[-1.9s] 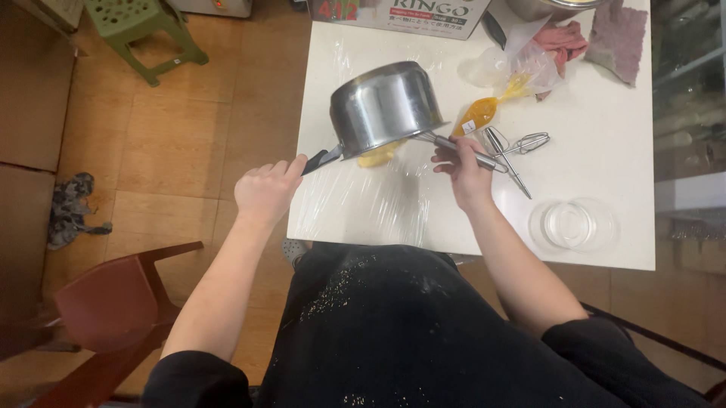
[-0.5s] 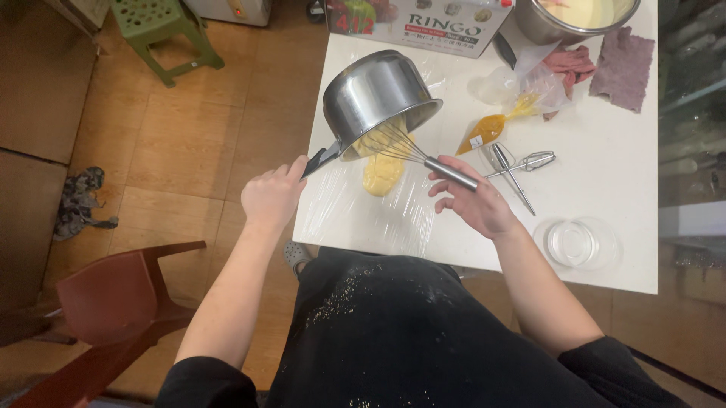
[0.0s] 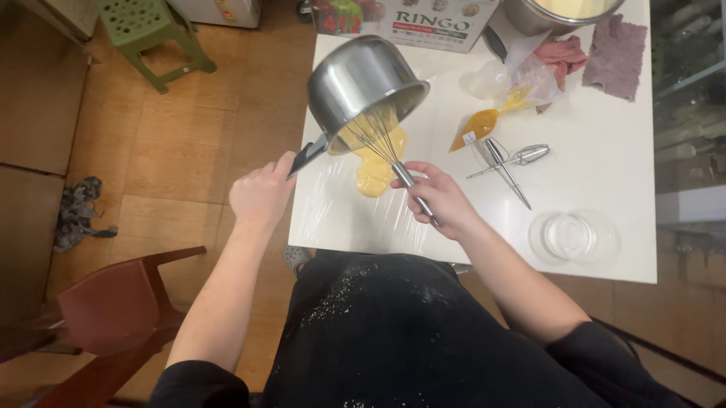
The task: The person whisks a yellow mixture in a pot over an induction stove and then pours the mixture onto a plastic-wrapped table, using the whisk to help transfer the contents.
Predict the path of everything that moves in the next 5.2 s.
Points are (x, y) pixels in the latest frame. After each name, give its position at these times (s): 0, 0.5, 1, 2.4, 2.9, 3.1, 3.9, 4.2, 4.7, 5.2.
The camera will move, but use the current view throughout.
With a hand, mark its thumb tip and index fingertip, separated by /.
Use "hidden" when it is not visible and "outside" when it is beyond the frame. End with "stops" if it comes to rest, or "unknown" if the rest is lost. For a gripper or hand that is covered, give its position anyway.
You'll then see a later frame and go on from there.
steel saucepan with black handle: (365, 93) (368, 96) (380, 90) (367, 95) (385, 105) (387, 105) (366, 95) (366, 97) (366, 100) (378, 99)
wire balloon whisk with steel handle: (394, 161) (389, 154) (438, 134) (429, 188) (419, 149) (425, 158) (432, 198) (430, 203) (427, 207) (417, 150)
left hand: (298, 177)/(288, 159) (294, 174)/(287, 157) (287, 159)/(293, 143) (295, 181)/(290, 158) (290, 173)/(296, 158) (294, 174)/(297, 156) (293, 171)/(285, 157) (294, 181)/(287, 161) (296, 185)/(290, 165) (298, 184)/(296, 161)
right hand: (413, 193)/(404, 167) (402, 180)/(395, 158) (449, 161)/(448, 137) (452, 210)/(443, 190) (440, 162)/(430, 152) (450, 164)/(435, 159) (455, 211)/(445, 198) (453, 216)/(443, 204) (448, 223)/(438, 208) (429, 163)/(423, 148)

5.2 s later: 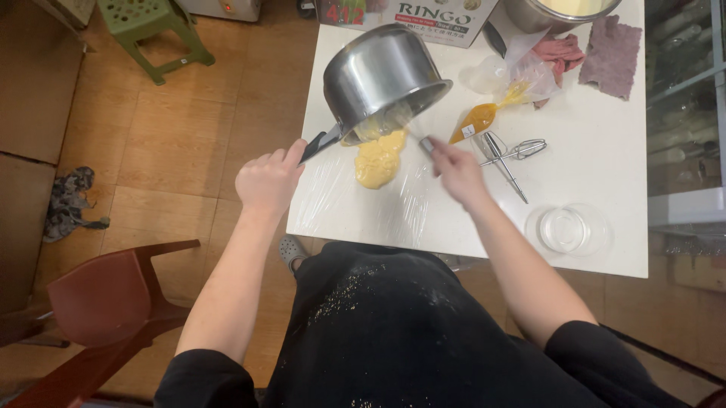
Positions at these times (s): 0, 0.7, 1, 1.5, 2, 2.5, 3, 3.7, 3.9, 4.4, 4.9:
steel saucepan with black handle: (382, 84) (366, 87) (375, 102) (378, 108) (381, 99) (394, 93) (405, 93) (371, 85) (373, 83) (372, 70) (367, 64)
wire balloon whisk with steel handle: (420, 137) (401, 133) (400, 122) (411, 129) (409, 136) (431, 137) (423, 155) (426, 196) (426, 196) (432, 186) (425, 189)
left hand: (300, 168)/(299, 144) (297, 167)/(289, 149) (304, 173)/(300, 158) (294, 167)/(291, 152) (299, 170)/(298, 145) (301, 160)/(305, 137) (303, 157)/(308, 134) (294, 161)/(289, 138) (297, 162)/(291, 137) (297, 152)/(291, 127) (298, 145)/(290, 126)
right hand: (432, 151)/(425, 135) (421, 150)/(412, 130) (420, 145)/(415, 122) (434, 131)/(423, 128) (431, 152)/(422, 138) (446, 146)/(441, 142) (448, 155)/(443, 168) (446, 207)/(437, 203) (445, 209)/(438, 203) (452, 205)/(445, 193) (442, 204)/(437, 195)

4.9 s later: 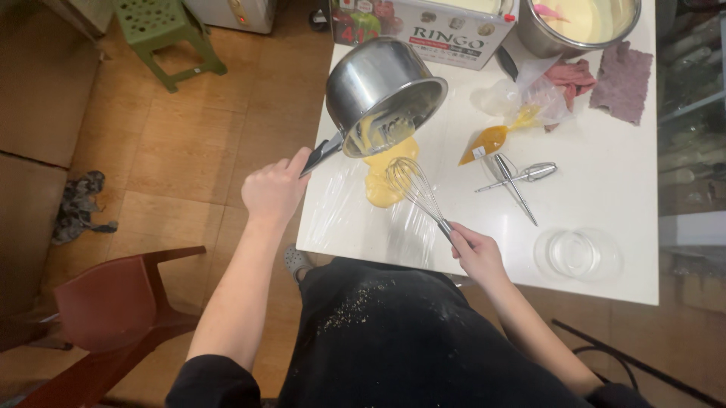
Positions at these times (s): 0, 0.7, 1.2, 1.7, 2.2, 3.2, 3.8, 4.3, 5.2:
steel saucepan with black handle: (382, 96) (391, 104) (402, 80) (414, 95) (404, 109) (404, 124) (400, 134) (422, 125) (370, 114)
wire balloon whisk with steel handle: (436, 216) (462, 122) (440, 100) (429, 154) (455, 117) (428, 149) (437, 152) (448, 175) (435, 233)
left hand: (310, 172)/(304, 154) (313, 163)/(313, 144) (320, 127)/(329, 116) (336, 161)/(336, 136) (330, 161)/(331, 146) (316, 182)/(316, 164) (311, 187)/(312, 167) (309, 166)/(323, 156) (297, 183)/(290, 171)
right hand: (453, 233)/(447, 223) (483, 154)/(478, 127) (461, 112)/(456, 108) (457, 165)/(436, 161) (475, 147)/(473, 124) (459, 157)/(442, 143) (473, 165)/(454, 156) (468, 186)/(457, 180) (451, 256)/(448, 241)

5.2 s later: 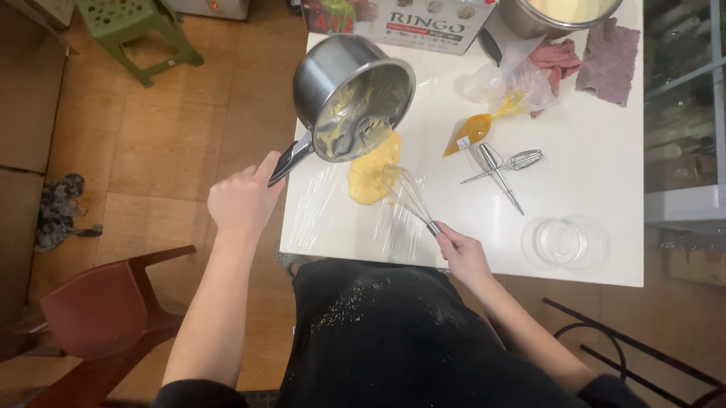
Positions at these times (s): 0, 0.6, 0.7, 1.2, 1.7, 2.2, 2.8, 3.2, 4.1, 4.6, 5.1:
steel saucepan with black handle: (353, 99) (343, 101) (341, 103) (333, 191) (335, 198) (281, 123) (340, 78) (350, 91) (356, 88) (386, 82) (383, 81)
wire balloon whisk with steel handle: (424, 216) (430, 213) (432, 209) (452, 207) (468, 215) (463, 176) (383, 129) (382, 159) (388, 124) (407, 137) (443, 127)
left hand: (281, 173)/(274, 161) (282, 186)/(272, 169) (284, 189)/(273, 168) (304, 274)/(292, 259) (316, 268)/(327, 272) (287, 220)/(293, 233) (316, 169)/(304, 181) (328, 171)/(315, 186) (323, 165)/(307, 180) (344, 157)/(324, 167) (341, 158)/(319, 166)
right hand: (441, 238)/(438, 224) (444, 232)/(440, 219) (449, 227)/(444, 214) (468, 232)/(463, 220) (480, 243)/(476, 228) (478, 201)/(459, 199) (404, 138)/(401, 128) (404, 169)/(398, 152) (411, 139)/(414, 132) (429, 140)/(425, 149) (459, 145)/(458, 136)

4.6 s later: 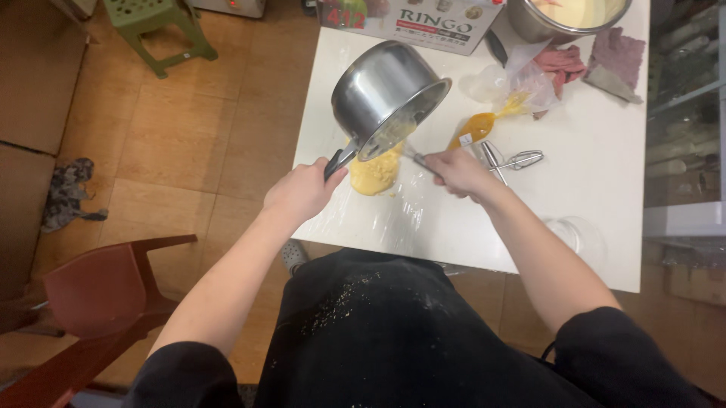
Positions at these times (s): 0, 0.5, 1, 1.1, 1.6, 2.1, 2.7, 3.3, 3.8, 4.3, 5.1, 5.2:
steel saucepan with black handle: (388, 100) (385, 98) (383, 100) (363, 100) (314, 121) (345, 127) (370, 131) (379, 144) (410, 176) (335, 140) (324, 154) (328, 152)
wire balloon whisk with steel handle: (407, 152) (443, 145) (416, 184) (434, 183) (426, 197) (415, 179) (401, 131) (419, 132) (413, 166) (480, 152) (431, 208) (433, 210)
left hand: (343, 169)/(323, 177) (340, 170)/(319, 176) (334, 177)/(315, 179) (322, 179)/(305, 183) (300, 202)/(290, 212) (326, 206)/(326, 222) (361, 209)/(357, 228) (354, 225)/(350, 244) (343, 229)/(325, 242) (306, 220)/(300, 235) (315, 233)/(314, 249) (319, 229)/(315, 245)
right hand: (428, 156)/(424, 165) (456, 164)/(456, 154) (439, 190)/(419, 199) (456, 198)/(435, 204) (442, 219)/(437, 210) (440, 195)/(433, 177) (421, 153)/(420, 136) (446, 154)/(432, 133) (452, 136)/(407, 149) (510, 185)/(504, 158) (448, 224)/(438, 244) (449, 228)/(439, 240)

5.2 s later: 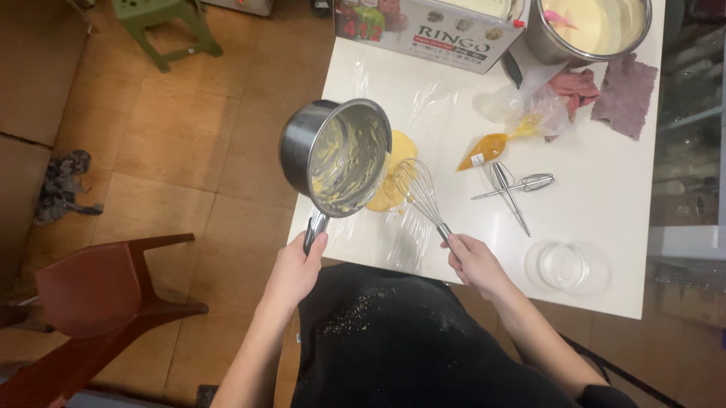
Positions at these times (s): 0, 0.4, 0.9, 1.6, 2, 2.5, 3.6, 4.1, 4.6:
steel saucepan with black handle: (336, 158) (329, 150) (331, 156) (355, 146) (380, 139) (384, 137) (326, 152) (360, 154) (369, 166)
wire balloon whisk with steel handle: (437, 219) (461, 212) (438, 223) (411, 216) (410, 193) (390, 205) (432, 208) (408, 183) (391, 199)
left hand: (324, 235)/(319, 250) (316, 231)/(307, 239) (320, 232)/(312, 245) (330, 225)/(311, 236) (335, 219)/(316, 219) (348, 219)/(335, 226) (316, 230)/(310, 238) (333, 231)/(323, 245) (329, 241)/(318, 251)
right hand: (452, 237)/(442, 249) (476, 246)/(462, 250) (453, 248)/(443, 256) (427, 234)/(427, 227) (424, 214)/(422, 195) (412, 220)/(389, 230) (440, 230)/(434, 230) (432, 206)/(429, 193) (418, 198)/(405, 204)

